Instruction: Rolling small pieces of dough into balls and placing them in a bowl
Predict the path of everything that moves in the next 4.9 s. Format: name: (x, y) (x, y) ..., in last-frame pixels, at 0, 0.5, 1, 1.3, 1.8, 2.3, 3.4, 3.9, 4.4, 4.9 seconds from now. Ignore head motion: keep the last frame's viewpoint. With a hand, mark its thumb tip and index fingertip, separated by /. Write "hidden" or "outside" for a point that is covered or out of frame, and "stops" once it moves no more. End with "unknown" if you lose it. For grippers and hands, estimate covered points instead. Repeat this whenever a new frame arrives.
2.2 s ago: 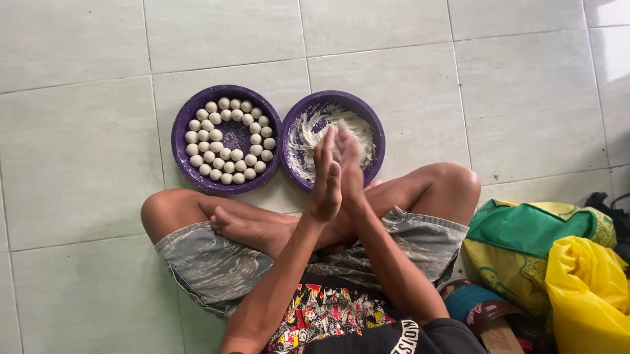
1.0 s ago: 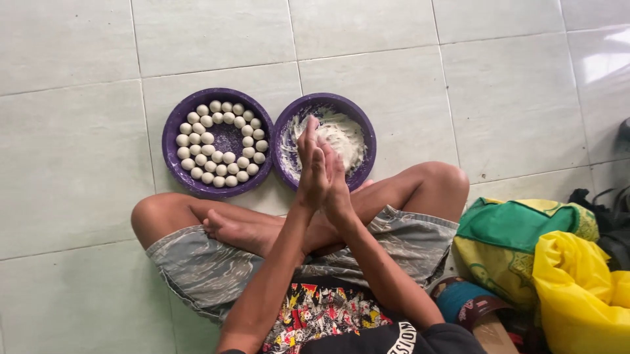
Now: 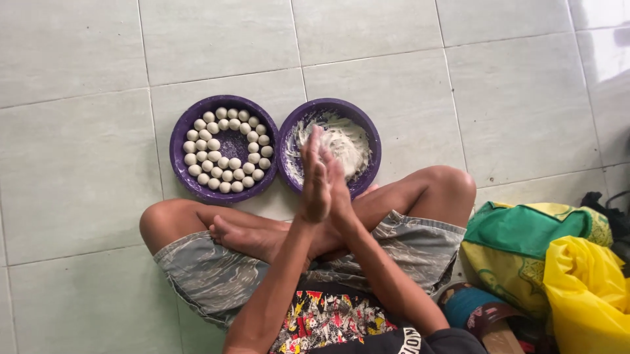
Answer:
left hand: (318, 163)/(317, 126) (316, 168)/(312, 137) (316, 174)/(313, 140) (319, 179)/(315, 145) (318, 185)/(324, 149) (316, 183)/(315, 146) (324, 189)/(320, 152) (325, 193)/(335, 159) (316, 181)/(315, 141) (306, 164)/(298, 133)

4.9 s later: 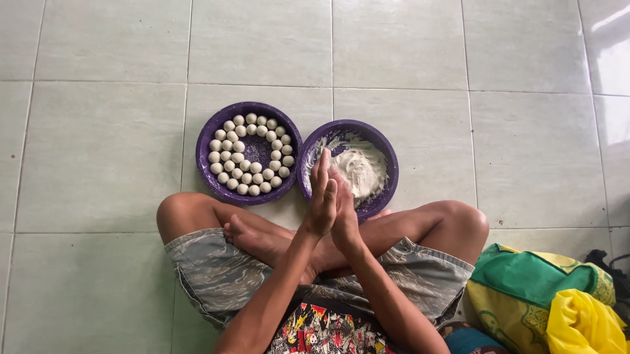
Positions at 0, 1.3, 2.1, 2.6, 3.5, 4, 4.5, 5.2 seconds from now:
left hand: (332, 181)/(327, 150) (313, 183)/(318, 170) (310, 183)/(314, 169) (308, 182)/(312, 168) (310, 183)/(314, 169) (308, 182)/(312, 167) (308, 184)/(313, 170) (317, 176)/(323, 164)
right hand: (362, 178)/(346, 163) (349, 179)/(342, 176) (335, 184)/(334, 184) (339, 178)/(345, 186) (350, 160)/(339, 168) (334, 184)/(345, 161) (366, 164)/(348, 174) (368, 152)/(357, 173)

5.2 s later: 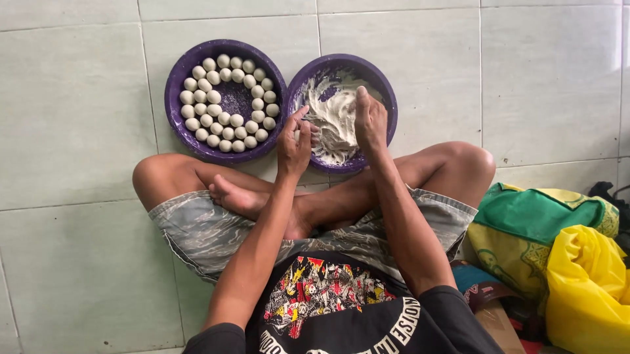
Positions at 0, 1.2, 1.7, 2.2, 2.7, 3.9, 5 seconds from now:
right hand: (362, 90)/(350, 116) (345, 104)/(340, 104) (352, 102)/(350, 127) (338, 111)/(338, 118) (349, 110)/(346, 109) (377, 91)/(341, 87) (362, 94)/(358, 89)

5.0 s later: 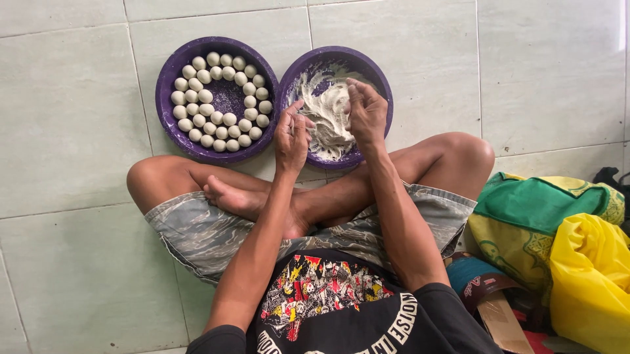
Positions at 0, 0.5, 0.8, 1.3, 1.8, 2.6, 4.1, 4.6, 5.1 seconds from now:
left hand: (299, 116)/(303, 101) (309, 119)/(319, 102) (339, 109)/(337, 84) (329, 95)/(319, 69) (336, 115)/(327, 80) (332, 131)/(321, 93) (305, 116)/(315, 74) (335, 139)/(341, 95) (333, 108)/(335, 65)
right hand: (353, 87)/(350, 82) (341, 92)/(333, 77) (356, 92)/(340, 74) (323, 103)/(305, 110) (335, 117)/(328, 99) (357, 99)/(344, 76) (350, 104)/(332, 84) (360, 97)/(352, 71) (372, 106)/(358, 79)

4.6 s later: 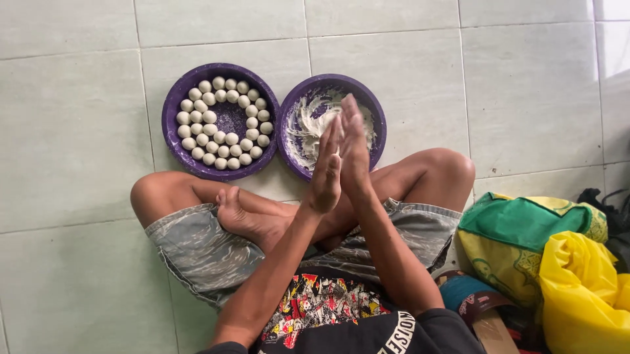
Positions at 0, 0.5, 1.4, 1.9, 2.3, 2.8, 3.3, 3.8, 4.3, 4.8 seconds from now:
small white dough ball: hidden hidden hidden (351, 164) (340, 163) (327, 162) (323, 160) (319, 157) (310, 166) (259, 133)
left hand: (334, 157)/(340, 118) (332, 129)/(335, 91) (335, 131)/(334, 98) (344, 147)/(345, 110) (326, 149)/(329, 115) (307, 146)/(308, 109) (312, 149)/(306, 112) (312, 135)/(308, 99) (297, 142)/(293, 105) (208, 129)/(208, 112)
right hand: (357, 119)/(350, 96) (368, 127)/(355, 103) (358, 129)/(346, 109) (363, 131)/(349, 106) (358, 127)/(346, 103) (355, 122)/(338, 94) (332, 126)/(316, 102) (345, 114)/(322, 86) (321, 127)/(303, 106) (257, 138)/(256, 123)

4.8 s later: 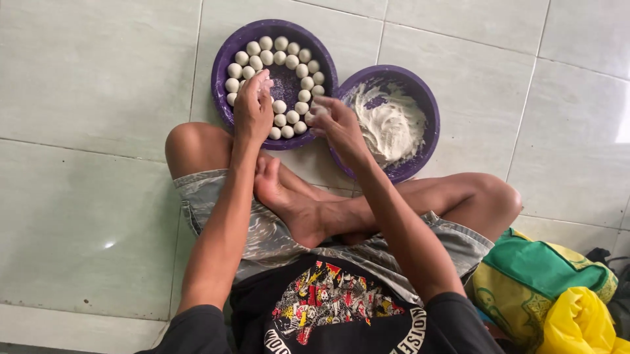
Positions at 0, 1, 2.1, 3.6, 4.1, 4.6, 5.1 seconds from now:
small white dough ball: (317, 108) (292, 100) stops
small lump of white dough: hidden hidden hidden hidden hidden (407, 147) (384, 136)
left hand: (265, 89)/(270, 71) (344, 111)/(355, 99) (373, 162)/(388, 131) (377, 160)/(388, 131) (371, 138)/(381, 125) (395, 145)/(392, 118) (387, 144)/(385, 131)
right hand: (316, 113)/(316, 97) (384, 119)/(383, 109) (394, 156)/(393, 149) (412, 133)/(411, 131) (432, 106)/(411, 143) (428, 116)/(412, 103) (399, 128)/(388, 124)

